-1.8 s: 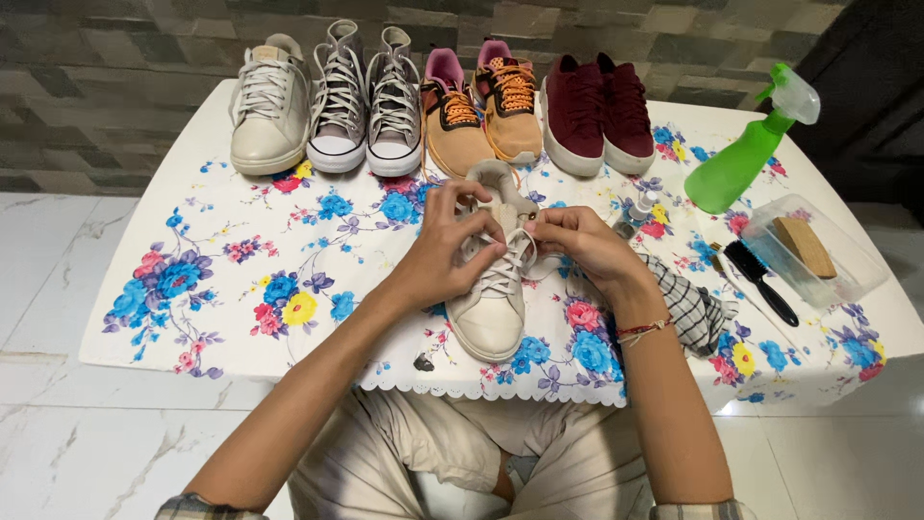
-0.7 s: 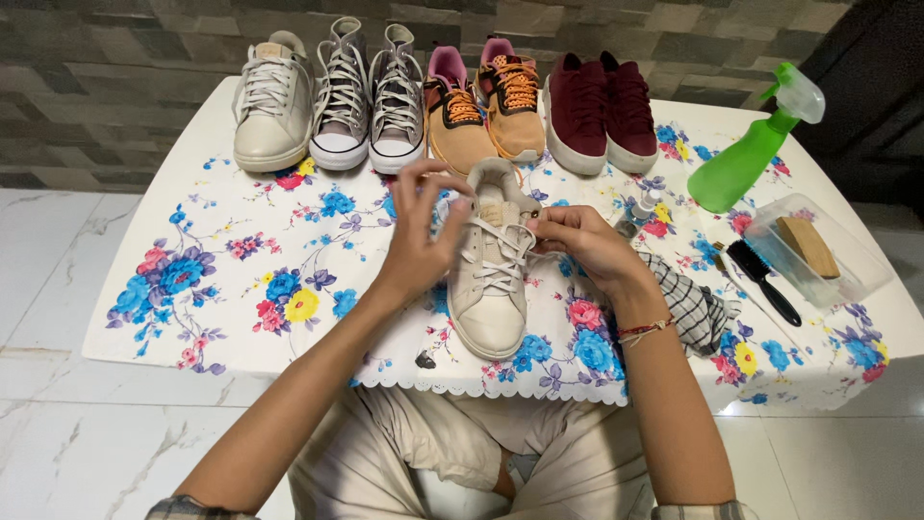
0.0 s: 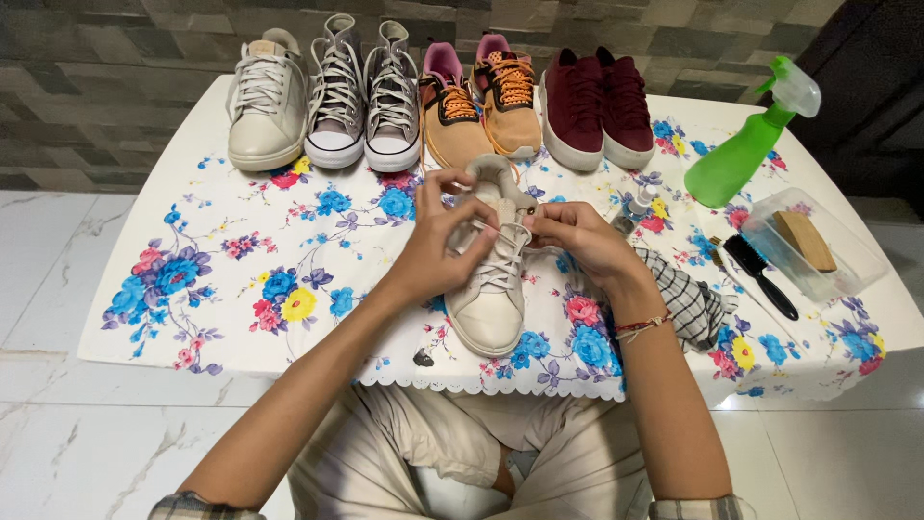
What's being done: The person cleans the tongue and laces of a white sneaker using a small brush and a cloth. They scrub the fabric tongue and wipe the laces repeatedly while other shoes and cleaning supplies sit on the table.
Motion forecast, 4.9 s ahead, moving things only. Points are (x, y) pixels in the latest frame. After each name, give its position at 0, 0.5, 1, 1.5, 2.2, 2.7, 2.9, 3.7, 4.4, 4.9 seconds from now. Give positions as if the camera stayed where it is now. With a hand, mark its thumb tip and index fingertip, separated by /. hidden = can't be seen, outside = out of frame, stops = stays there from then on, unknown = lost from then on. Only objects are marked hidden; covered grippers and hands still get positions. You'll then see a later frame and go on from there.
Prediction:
left hand: (496, 234)/(492, 229) (435, 207)/(436, 212) (484, 227)/(491, 215) (507, 239)/(502, 236) (438, 204)/(443, 205) (450, 210)/(464, 193) (517, 248)/(515, 224) (400, 206)/(414, 205) (516, 244)/(514, 235) (478, 217)/(473, 218)

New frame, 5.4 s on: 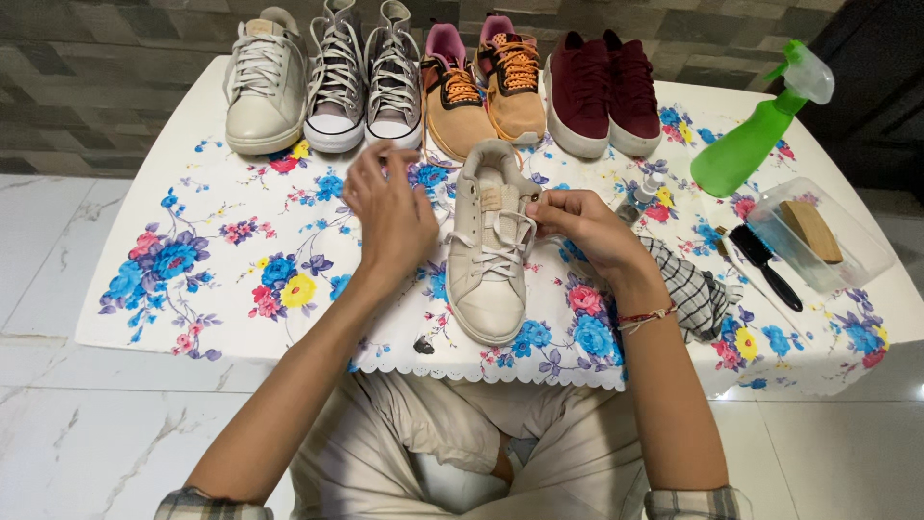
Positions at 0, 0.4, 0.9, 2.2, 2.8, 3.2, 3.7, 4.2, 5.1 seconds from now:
white sneaker: (488, 250) (487, 249) (486, 249) (486, 250) (485, 249) (483, 249) (485, 229) (485, 231) (484, 238)
white shoelace: (498, 248) (498, 249) (494, 248) (496, 257) (496, 255) (487, 250) (487, 250) (487, 250) (479, 247)
left hand: (416, 192)/(417, 163) (487, 200)/(470, 171) (437, 165)/(468, 165) (438, 171)/(469, 168) (469, 191)/(460, 201) (474, 216)/(463, 229) (462, 201)/(468, 208) stops
right hand: (525, 208)/(529, 224) (520, 202)/(522, 225) (508, 217)/(507, 195) (533, 224)/(539, 222) (535, 194)/(528, 197) (528, 194)/(523, 204) (510, 202)/(508, 191) (506, 206)/(504, 200) (480, 237)/(476, 225)

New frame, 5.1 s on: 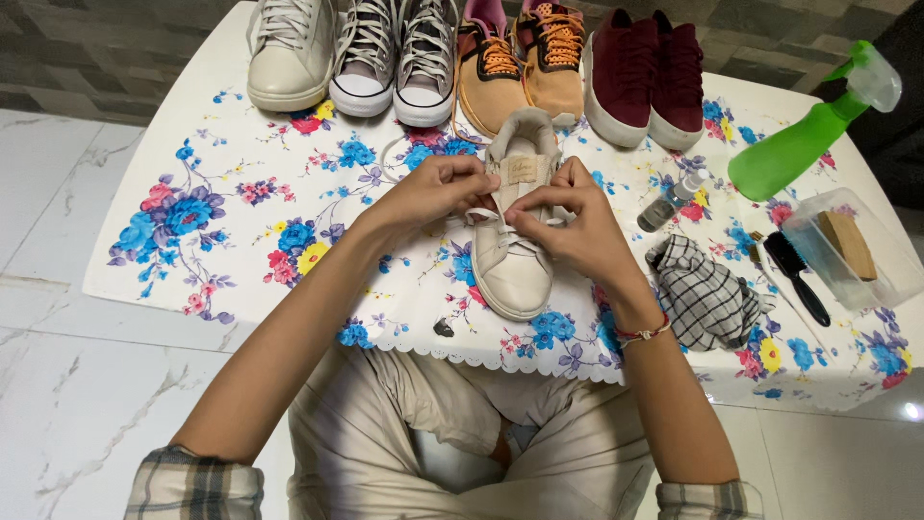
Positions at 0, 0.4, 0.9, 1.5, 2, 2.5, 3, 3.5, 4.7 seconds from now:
white shoelace: (513, 231) (522, 232) (526, 227) (521, 228) (521, 231) (533, 228) (532, 224) (523, 228) (533, 218)
right hand: (513, 220)/(510, 207) (539, 216)/(532, 209) (568, 220)/(564, 227) (538, 192)/(538, 190) (507, 217)/(508, 212) (565, 208)/(561, 208) (580, 213)/(577, 211) (515, 218)/(519, 202) (584, 199)/(587, 197)

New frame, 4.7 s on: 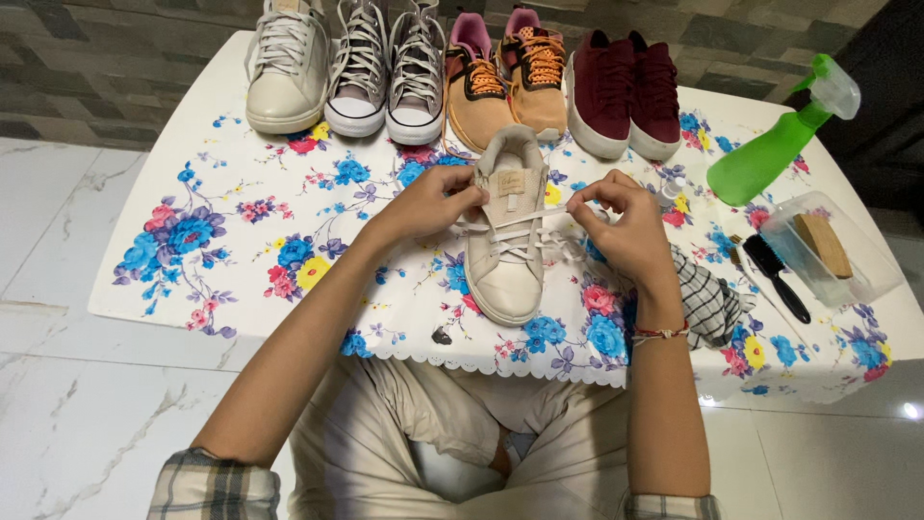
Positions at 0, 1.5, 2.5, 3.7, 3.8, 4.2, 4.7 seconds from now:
white shoelace: (521, 228) (514, 235) (518, 233) (519, 234) (522, 233) (533, 238) (540, 239)
right hand: (569, 209)/(571, 207) (535, 212)/(530, 216) (561, 210)/(562, 213) (549, 210)/(549, 213) (563, 204)/(564, 206) (589, 196)/(591, 205) (598, 204)/(603, 209)

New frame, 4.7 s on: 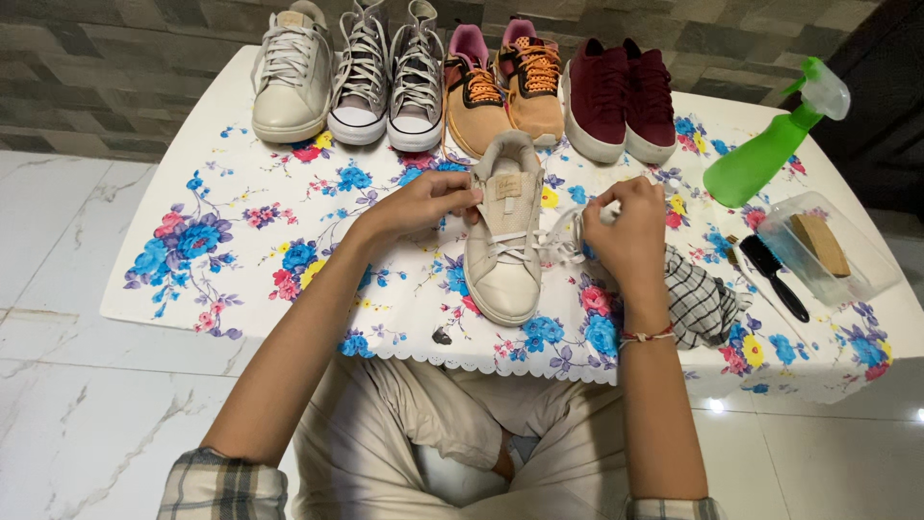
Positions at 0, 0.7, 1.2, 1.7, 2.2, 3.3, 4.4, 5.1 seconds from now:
white shoelace: (539, 241) (528, 245) (528, 245) (534, 247) (535, 246) (522, 240) (521, 228) (525, 236)
left hand: (486, 198)/(486, 212) (487, 193)/(485, 206) (503, 209)/(486, 212) (540, 233)/(531, 217) (532, 233)/(526, 228) (493, 201)/(496, 192) (464, 167)/(465, 172) (476, 181)/(491, 172)
right hand: (595, 206)/(600, 211) (549, 198)/(555, 218) (534, 218)/(551, 239) (543, 221)/(549, 237) (543, 222)/(548, 237) (546, 220)/(538, 231) (545, 218)/(546, 233) (547, 221)/(545, 235)

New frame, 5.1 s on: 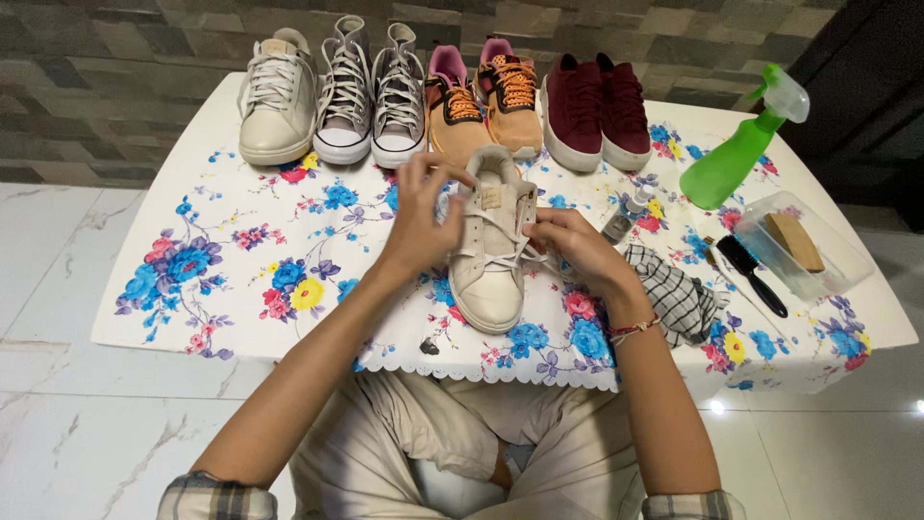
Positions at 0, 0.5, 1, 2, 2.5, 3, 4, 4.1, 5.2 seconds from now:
white shoelace: (507, 247) (514, 253) (505, 246) (510, 253) (514, 254) (507, 245) (517, 255) (517, 255) (482, 256)
left hand: (456, 196)/(471, 187) (515, 235)/(507, 233) (480, 200)/(475, 204) (506, 222)/(511, 209) (516, 238)/(511, 234) (455, 188)/(458, 188) (517, 242)/(518, 227) (517, 241)/(517, 229) (400, 208)/(390, 178)

